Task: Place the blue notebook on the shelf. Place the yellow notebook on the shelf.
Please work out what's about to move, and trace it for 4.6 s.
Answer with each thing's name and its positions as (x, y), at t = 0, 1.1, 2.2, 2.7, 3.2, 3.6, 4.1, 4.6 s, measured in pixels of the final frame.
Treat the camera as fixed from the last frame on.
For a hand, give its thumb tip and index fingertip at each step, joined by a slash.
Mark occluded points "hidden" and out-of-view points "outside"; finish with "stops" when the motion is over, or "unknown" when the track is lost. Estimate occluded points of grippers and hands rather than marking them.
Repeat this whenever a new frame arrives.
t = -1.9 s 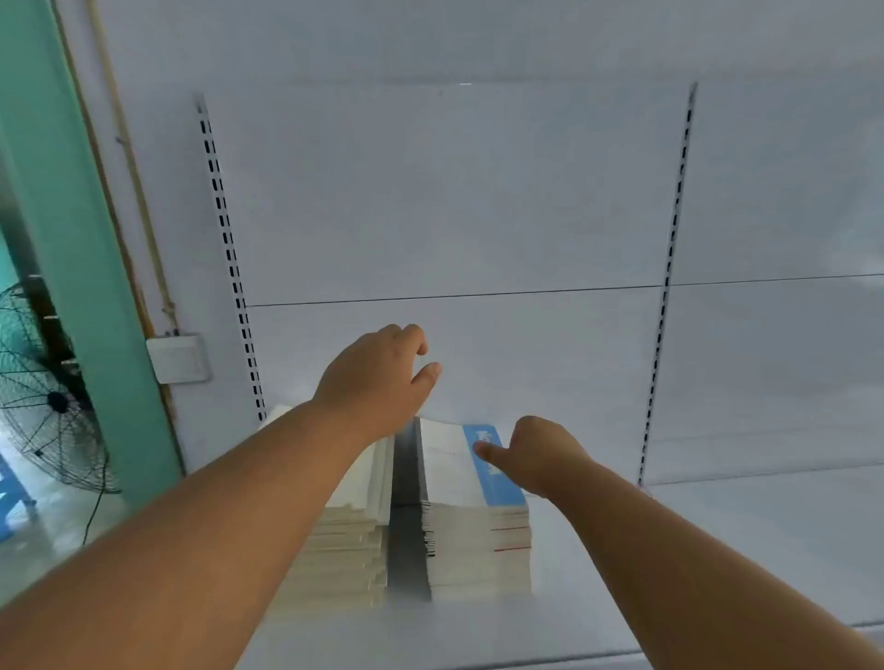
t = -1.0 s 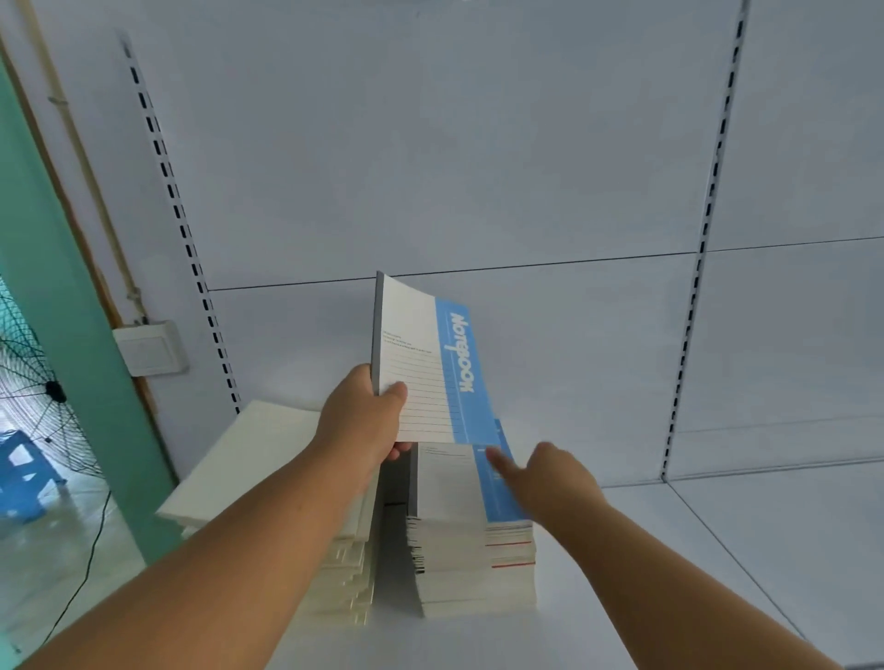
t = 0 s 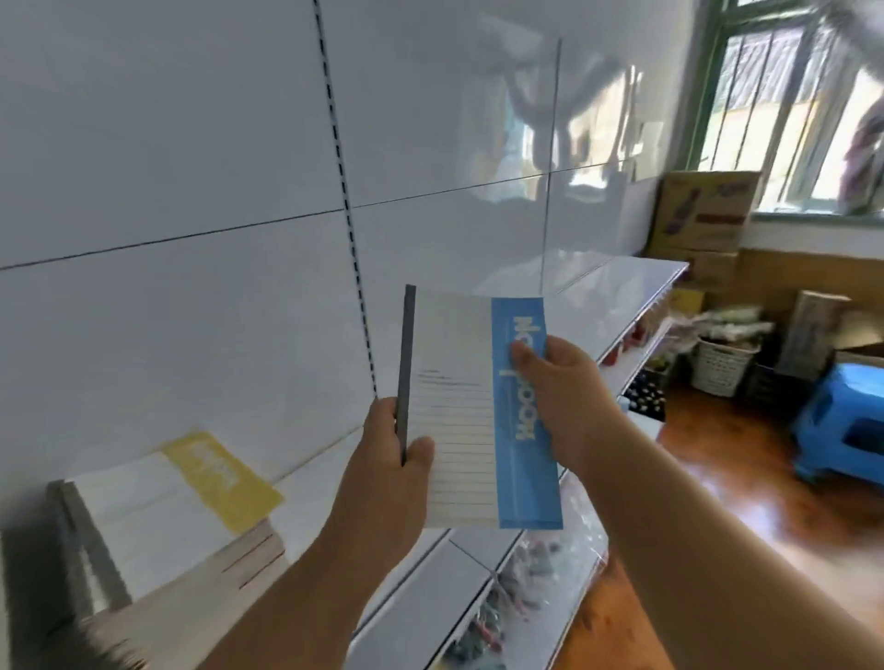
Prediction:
pair of blue-striped notebooks: (479, 410) (759, 269) (646, 255) stops
left hand: (420, 431)/(426, 410) (725, 268)/(734, 267) (637, 260)/(638, 263) (640, 265)/(636, 264) (643, 258)/(637, 260) (692, 269)/(692, 266) (695, 337)/(694, 338) (618, 526)/(617, 535)
right hand: (505, 345)/(501, 363) (787, 246)/(781, 251) (639, 249)/(644, 249) (630, 261)/(637, 256) (633, 244)/(627, 244) (660, 257)/(643, 256) (637, 280)/(608, 276) (520, 381)/(486, 381)

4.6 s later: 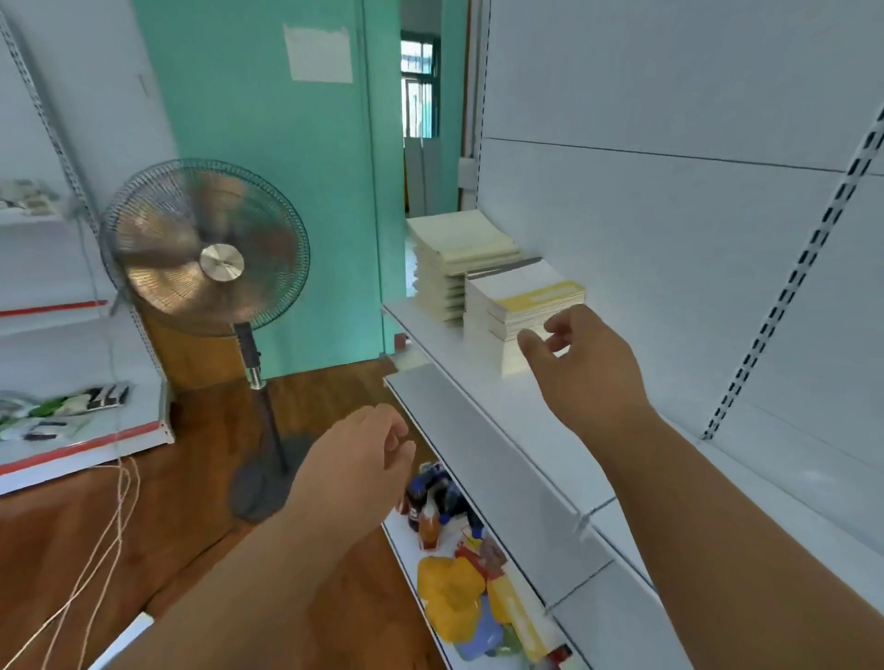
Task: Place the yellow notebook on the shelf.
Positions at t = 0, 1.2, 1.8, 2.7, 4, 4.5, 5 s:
pair of yellow-striped notebooks: (525, 286) (483, 293) (500, 282) outside hidden hidden hidden
left hand: (412, 436)/(408, 435) (428, 293)/(436, 297) (427, 287)/(440, 286) outside unknown
right hand: (523, 330)/(542, 327) (510, 272)/(506, 311) (512, 273)/(499, 274) unknown

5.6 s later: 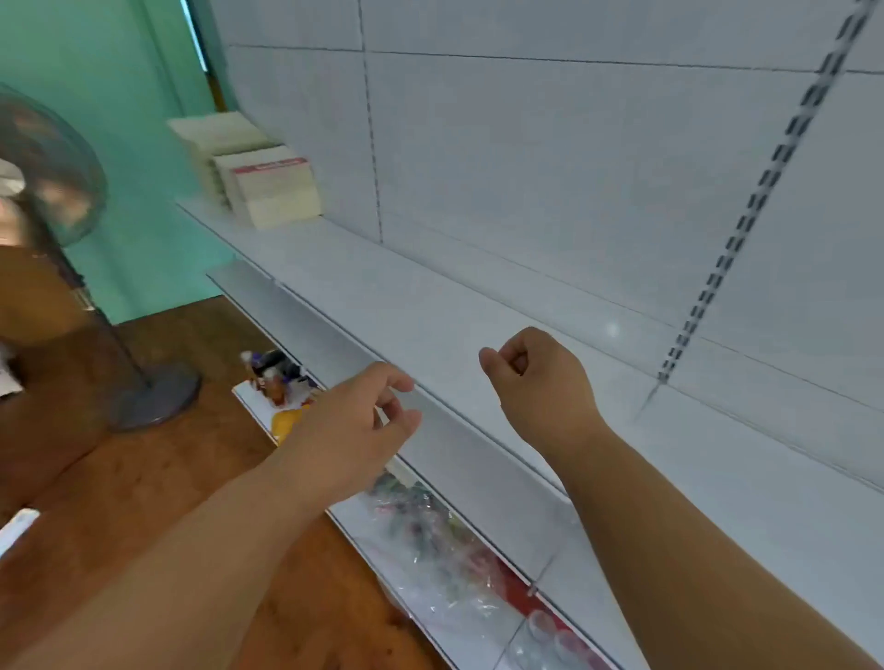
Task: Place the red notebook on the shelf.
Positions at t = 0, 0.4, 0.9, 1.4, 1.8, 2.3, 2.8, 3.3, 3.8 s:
pair of red-striped notebooks: (262, 159) (262, 159) (262, 159) (262, 159) (260, 151) (211, 117) (225, 122) (217, 131) (237, 175)
left hand: (419, 407)/(417, 390) (241, 271)/(242, 265) (175, 197)/(175, 192) (190, 130)/(194, 128) (205, 124)/(211, 125) (185, 111)/(189, 119) (185, 109)/(187, 118) (195, 125)/(202, 127) (228, 168)/(231, 162)
right hand: (489, 351)/(503, 368) (311, 259)/(323, 274) (223, 188)/(242, 212) (244, 137)/(260, 172) (265, 153)/(263, 161) (253, 168)/(253, 181) (257, 160)/(251, 169) (226, 127)/(223, 145) (259, 163)/(262, 171)

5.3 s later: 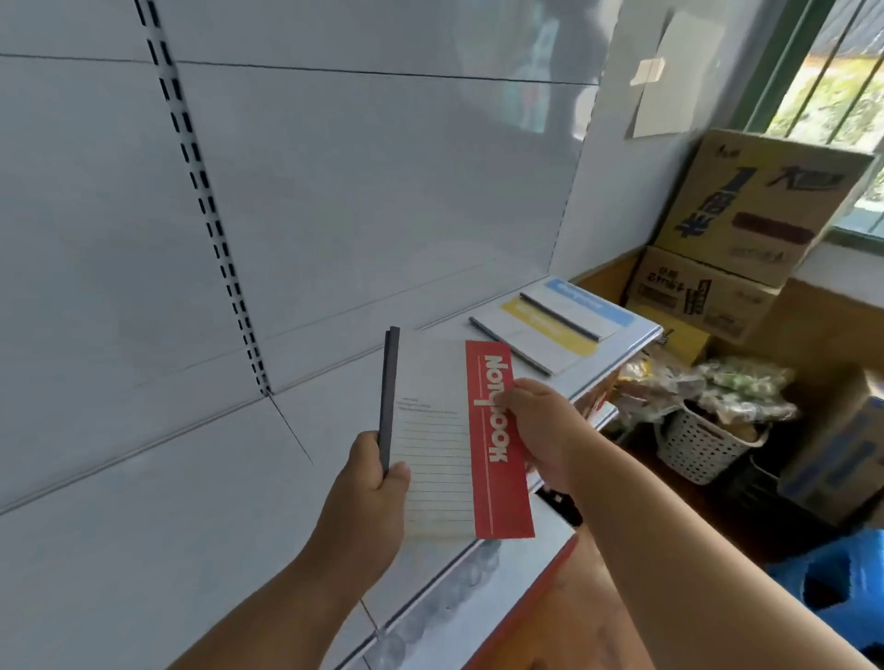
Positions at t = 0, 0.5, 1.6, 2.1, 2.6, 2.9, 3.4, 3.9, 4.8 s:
pair of red-striped notebooks: (456, 435) (479, 368) hidden hidden hidden hidden hidden (466, 355) (466, 355)
left hand: (400, 452)/(408, 441) (456, 391)/(469, 376) outside unknown
right hand: (499, 400)/(488, 409) (487, 337)/(498, 341) outside unknown

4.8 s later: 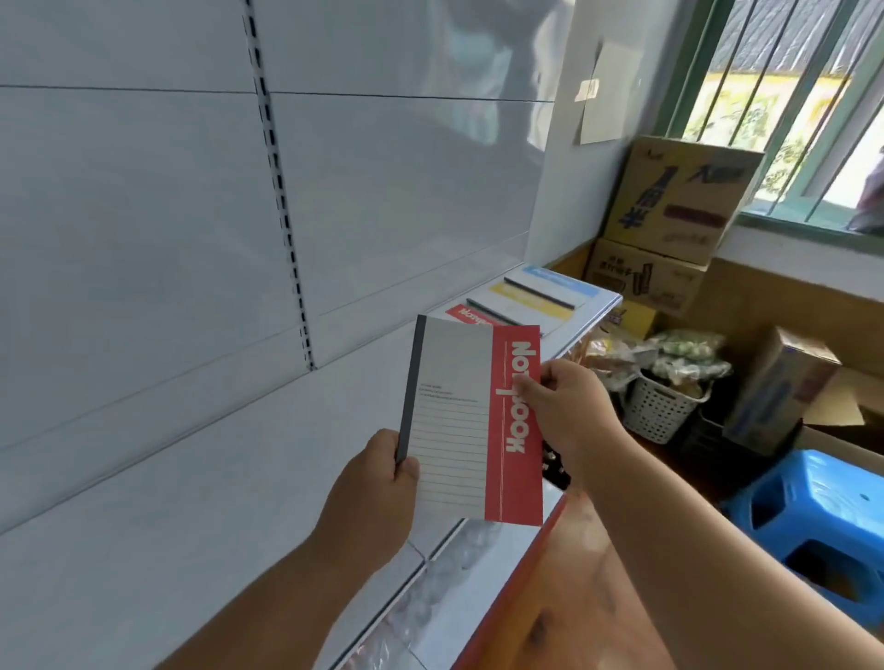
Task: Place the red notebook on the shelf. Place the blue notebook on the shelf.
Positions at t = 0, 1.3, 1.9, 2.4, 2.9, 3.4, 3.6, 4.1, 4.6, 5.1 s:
red-striped notebook: (472, 420) (482, 332) stops
pair of blue-striped notebooks: hidden hidden hidden hidden hidden hidden hidden hidden outside (735, 349)
left hand: (408, 449)/(413, 459) (387, 426)/(376, 435) unknown
right hand: (519, 370)/(518, 384) (352, 355)/(362, 355) unknown

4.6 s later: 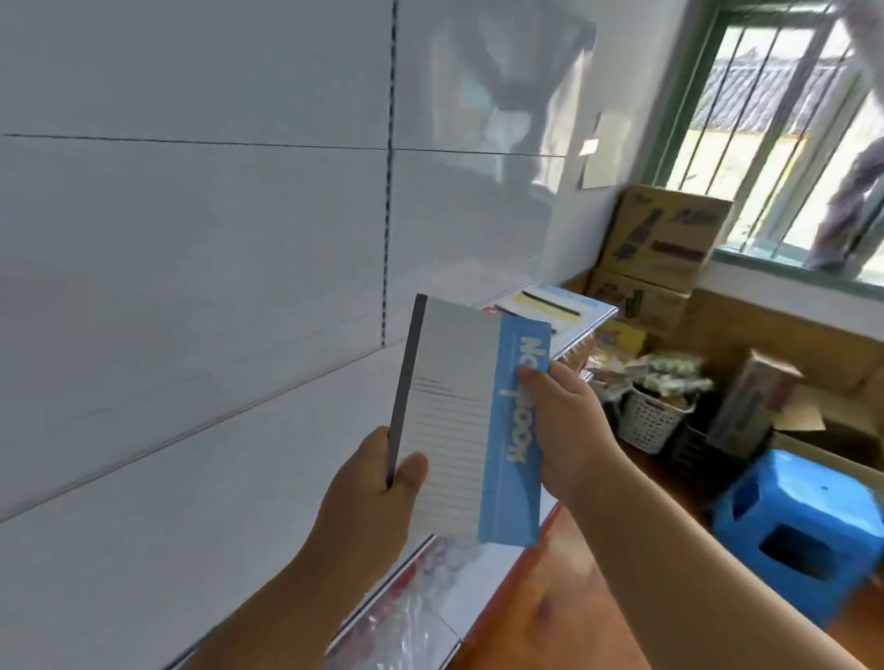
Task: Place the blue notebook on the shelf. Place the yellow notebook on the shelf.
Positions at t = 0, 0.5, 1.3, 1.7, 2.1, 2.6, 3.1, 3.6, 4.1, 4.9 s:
pair of blue-striped notebooks: (470, 421) (690, 321) (601, 273) (578, 279) (582, 280) (606, 272) hidden hidden hidden hidden
left hand: (416, 441)/(420, 434) (655, 326)/(663, 320) (592, 288)/(585, 287) (573, 295)/(562, 294) (571, 297)/(562, 295) (574, 338)/(569, 338) (542, 633)/(543, 645) unknown
right hand: (515, 371)/(502, 376) (729, 299)/(715, 304) (598, 259)/(599, 266) (556, 275)/(559, 277) (552, 284)/(556, 279) (547, 301)/(540, 298) (443, 510)/(426, 493) unknown

